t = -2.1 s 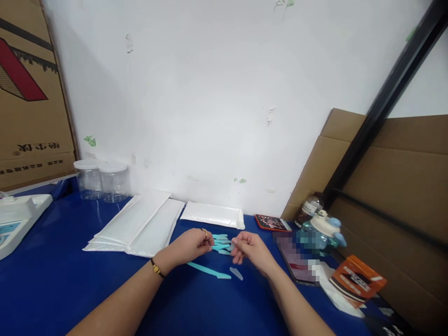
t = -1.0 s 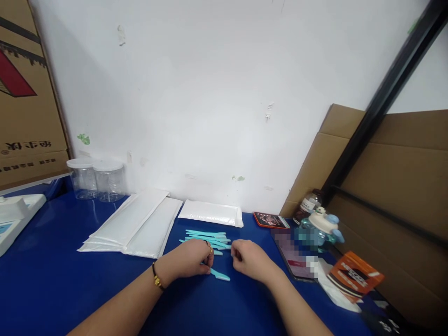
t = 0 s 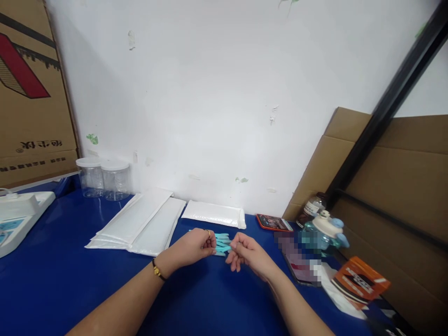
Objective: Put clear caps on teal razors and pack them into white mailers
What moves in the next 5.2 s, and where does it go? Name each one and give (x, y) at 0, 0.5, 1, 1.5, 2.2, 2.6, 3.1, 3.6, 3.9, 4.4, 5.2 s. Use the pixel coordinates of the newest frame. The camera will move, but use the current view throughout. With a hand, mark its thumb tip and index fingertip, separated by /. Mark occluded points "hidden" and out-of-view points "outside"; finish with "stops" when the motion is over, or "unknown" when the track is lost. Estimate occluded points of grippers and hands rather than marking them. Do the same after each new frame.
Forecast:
white bubble mailer: (214, 215) (214, 215) (214, 215) (214, 215) (214, 215) (214, 215) (214, 215) (214, 215) (214, 215) (222, 214) (230, 206)
bunch of teal razors: (221, 243) (220, 244) (234, 246) (242, 257) (232, 265) (242, 246) (231, 265) (238, 274) (253, 274) (276, 248) (322, 234)
left hand: (215, 251)/(214, 251) (214, 261)/(217, 237) (209, 258)/(217, 239) (211, 251)/(217, 243) (214, 263)/(219, 254) (224, 243)/(228, 234) (233, 242)/(235, 232) (239, 259)/(238, 261) (245, 266)/(246, 250) (225, 238)/(226, 202) (224, 219)/(227, 200)
right hand: (232, 241)/(235, 247) (227, 254)/(232, 258) (248, 231)/(247, 234) (253, 228)/(247, 228) (258, 223)/(252, 221) (246, 218)/(240, 211) (221, 216)/(216, 219) (220, 239)/(221, 234) (222, 255)/(216, 246) (251, 227)/(248, 224) (290, 212)/(284, 227)

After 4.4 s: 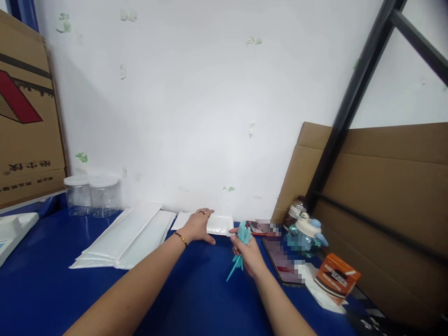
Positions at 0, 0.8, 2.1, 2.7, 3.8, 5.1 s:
white bubble mailer: (210, 223) (217, 214) (210, 235) (205, 278) (205, 222) (211, 224)
white bubble mailer: (125, 233) (125, 233) (125, 233) (125, 233) (125, 233) (179, 251)
bunch of teal razors: (241, 245) (268, 233) hidden hidden hidden hidden
left hand: (214, 247)/(214, 212) (212, 228)/(215, 209) (227, 239)/(207, 218) (221, 236)/(221, 234) (186, 229)/(192, 225) (171, 245)/(184, 238)
right hand: (235, 233)/(234, 231) (267, 216)/(263, 231) (234, 204)/(235, 201) (234, 223)/(228, 227) (234, 231)/(223, 226) (219, 235)/(217, 225)

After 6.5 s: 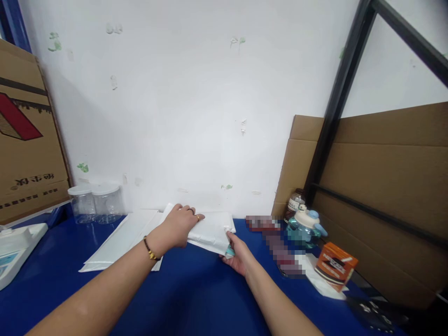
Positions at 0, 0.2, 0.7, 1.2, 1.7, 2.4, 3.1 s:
white bubble mailer: (202, 231) (201, 243) (202, 250) (200, 257) (198, 259) (148, 238) (172, 247)
bunch of teal razors: (230, 251) (227, 248) (226, 254) (217, 261) (218, 263) (213, 258) (202, 273)
left hand: (182, 240)/(203, 220) (175, 255)/(192, 231) (178, 258)/(197, 240) (182, 263)/(198, 248) (181, 263)/(194, 248) (127, 241)/(151, 224) (167, 246)/(170, 226)
right hand: (227, 232)/(221, 236) (228, 249)/(225, 229) (223, 266)/(212, 255) (213, 268)/(213, 259) (215, 270)/(216, 263) (226, 269)/(226, 270) (212, 288)/(211, 264)

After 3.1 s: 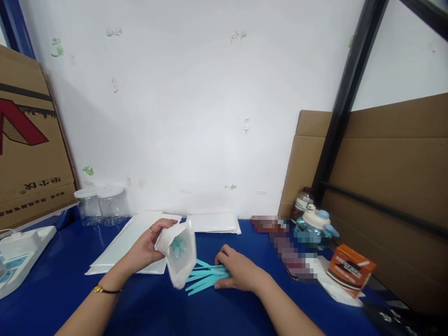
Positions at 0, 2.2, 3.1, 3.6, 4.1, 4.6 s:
white bubble mailer: (176, 250) (148, 216) (215, 221) (211, 221) stops
teal razor: hidden hidden (230, 263) (221, 245) (210, 245) (207, 242)
left hand: (171, 249)/(174, 228) (137, 218)/(143, 206) (213, 230)/(217, 217) (219, 244)/(217, 250) (204, 245)/(205, 245) (205, 244)/(208, 238)
right hand: (218, 292)/(216, 267) (221, 276)/(214, 261) (248, 269)/(245, 264) (236, 248)/(238, 248) (233, 248)/(234, 247) (217, 264)/(218, 260)

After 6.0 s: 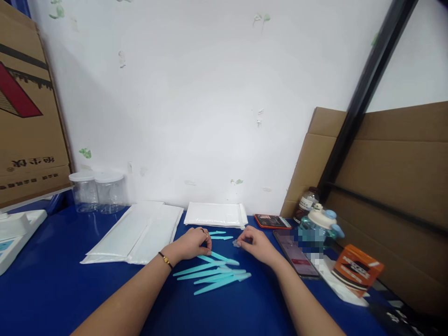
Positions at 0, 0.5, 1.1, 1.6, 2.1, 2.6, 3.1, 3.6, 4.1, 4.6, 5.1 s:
teal razor: (220, 258) (218, 243) hidden hidden hidden hidden hidden hidden hidden hidden hidden
teal razor: (208, 259) (208, 259) (211, 260) (218, 251) (213, 242) hidden hidden hidden hidden hidden hidden
teal razor: (196, 269) (196, 269) (196, 269) (196, 269) (196, 269) (215, 257) (211, 245) hidden hidden hidden hidden
teal razor: (202, 273) (202, 273) (202, 273) (202, 273) (202, 273) (202, 273) (202, 273) (202, 273) (220, 251) (213, 243) hidden
teal razor: hidden hidden hidden (218, 283) (218, 283) (218, 283) (218, 283) (218, 283) (218, 283) (218, 283) (225, 269)
left hand: (211, 253)/(210, 252) (206, 242)/(204, 243) (209, 262)/(208, 255) (210, 254)/(209, 254) (204, 243)/(203, 240) (210, 256)/(208, 254) (202, 246)/(201, 245) (210, 271)/(209, 267) (212, 251)/(213, 253) (206, 243)/(207, 239) (217, 271)/(216, 271)
right hand: (239, 242)/(238, 244) (241, 243)/(242, 247) (235, 248)/(235, 252) (229, 253)/(231, 254) (247, 250)/(247, 251) (231, 253)/(232, 255) (243, 250)/(246, 251) (235, 254)/(236, 255) (231, 253)/(232, 255) (246, 245)/(246, 247) (240, 273)/(239, 268)

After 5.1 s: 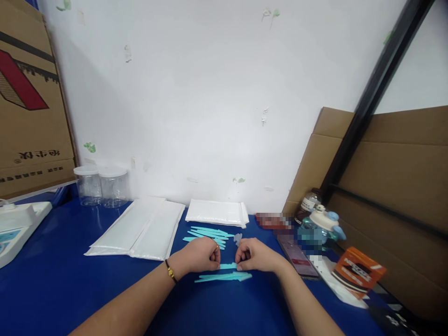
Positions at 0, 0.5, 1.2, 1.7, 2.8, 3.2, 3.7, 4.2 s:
teal razor: (225, 266) (215, 242) hidden hidden hidden hidden hidden hidden
teal razor: (221, 275) (221, 275) (228, 268) (221, 246) hidden hidden hidden hidden
teal razor: (224, 278) (224, 278) (224, 278) (224, 278) (225, 254) (214, 258) (213, 258) (217, 259)
clear razor cap: (245, 276) (245, 276) (245, 276) (245, 276) (237, 256) (249, 258) stops
left hand: (218, 268)/(217, 268) (204, 243)/(203, 244) (220, 275)/(218, 270) (209, 246)/(208, 248) (217, 254)/(217, 258) (205, 254)/(203, 253) (206, 250)/(207, 248) (210, 258)/(210, 258)
right hand: (240, 270)/(239, 265) (248, 247)/(250, 248) (241, 275)/(241, 267) (248, 251)/(250, 252) (237, 259)/(238, 258) (250, 257)/(251, 255) (253, 248)/(251, 248) (256, 249)/(250, 249)

